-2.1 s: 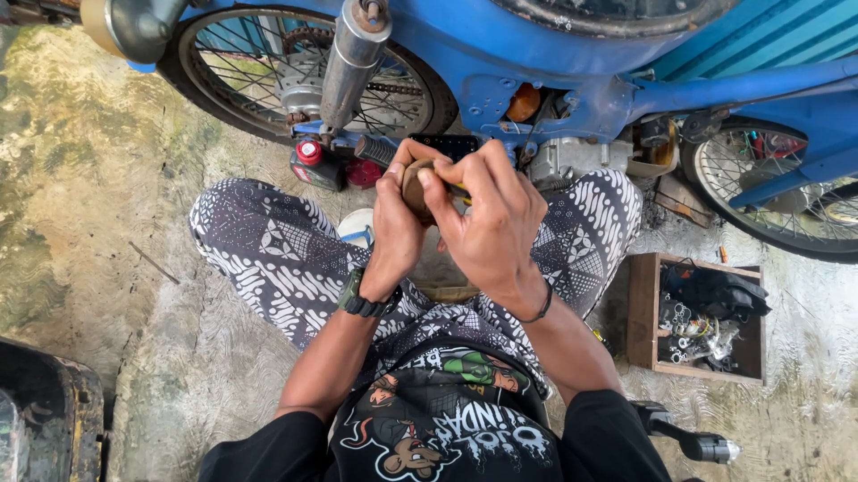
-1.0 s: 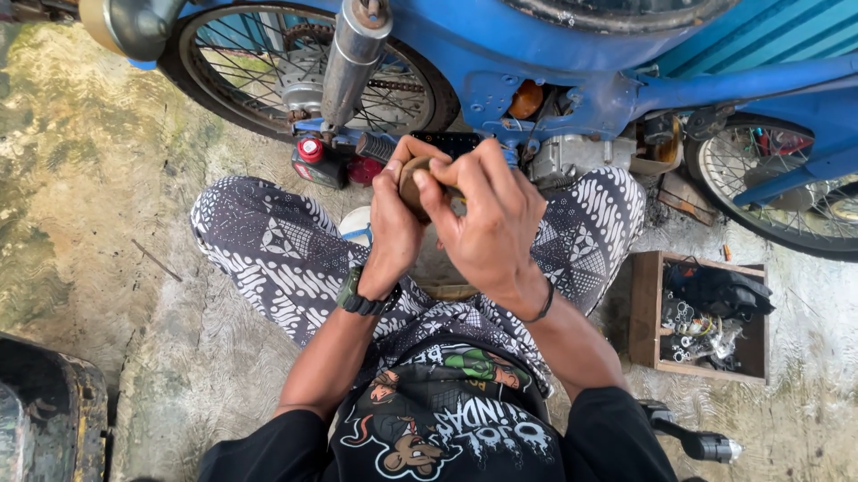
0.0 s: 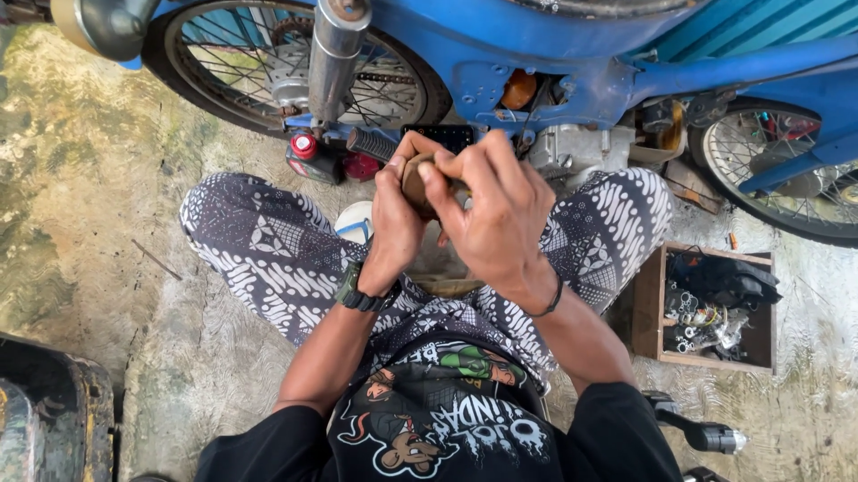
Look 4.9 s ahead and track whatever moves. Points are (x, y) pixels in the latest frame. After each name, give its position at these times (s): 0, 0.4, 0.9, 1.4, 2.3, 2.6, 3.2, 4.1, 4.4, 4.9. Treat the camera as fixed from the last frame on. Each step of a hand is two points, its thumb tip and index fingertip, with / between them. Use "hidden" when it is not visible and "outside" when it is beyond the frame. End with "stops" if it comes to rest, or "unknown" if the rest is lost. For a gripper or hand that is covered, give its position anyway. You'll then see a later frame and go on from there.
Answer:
round brown carbon-coated piston: (417, 183) (459, 191) (490, 196) (501, 201) (501, 199) (499, 197) (493, 192) (491, 190) stops
yellow utility knife: (457, 185) (508, 198) (538, 216) (549, 223) (552, 216) (543, 228) (543, 214) (534, 218) stops
left hand: (398, 161)/(445, 162) (445, 169)/(490, 172) (477, 176)/(517, 178) (486, 179)/(526, 181) (483, 181)/(521, 178) (476, 179)/(513, 175) (466, 177)/(501, 168) stops
right hand: (425, 169)/(443, 174) (482, 177)/(492, 183) (508, 196)/(522, 200) (523, 203)/(535, 208) (529, 199)/(540, 206) (517, 211)/(529, 215) (521, 198)/(532, 206) (511, 199)/(520, 205) (500, 209)/(513, 209) (508, 202)/(519, 210)

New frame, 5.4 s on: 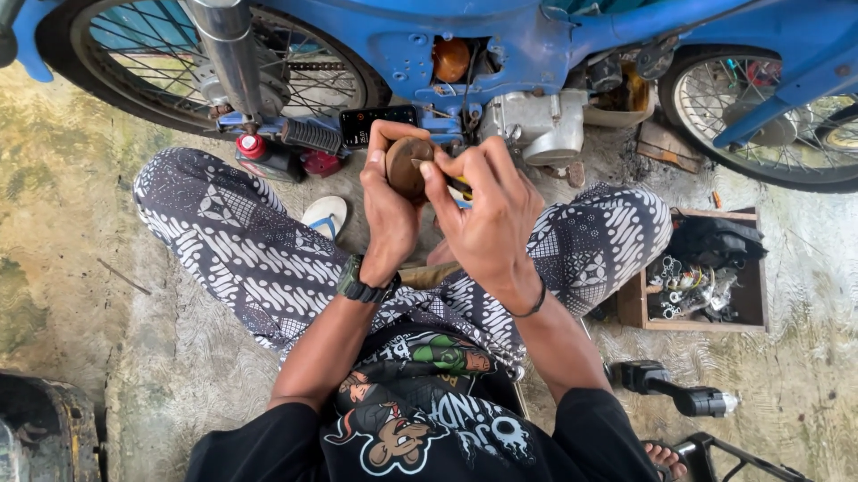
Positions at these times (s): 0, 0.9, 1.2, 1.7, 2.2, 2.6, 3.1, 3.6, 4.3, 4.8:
round brown carbon-coated piston: (409, 165) (405, 163) (404, 162) (399, 159) (397, 159) (392, 157) (389, 157) (382, 157) (389, 162) (388, 154)
yellow utility knife: (459, 182) (453, 185) (447, 195) (444, 195) (444, 194) (436, 197) (438, 187) (436, 181) (436, 179) (424, 186)
left hand: (381, 155)/(421, 136) (377, 154)/(418, 137) (375, 148)/(415, 131) (373, 146)/(411, 130) (369, 147)/(407, 129) (363, 145)/(400, 128) (357, 144)/(395, 126) (351, 144)/(390, 125) (358, 152)/(396, 135) (354, 142)/(399, 127)
right hand: (426, 167)/(442, 173) (423, 170)/(439, 175) (416, 181)/(432, 187) (412, 183)/(428, 188) (415, 178)/(431, 188) (405, 184)/(422, 189) (409, 172)/(425, 184) (408, 165)/(423, 175) (404, 164)/(421, 171) (391, 175)/(410, 179)

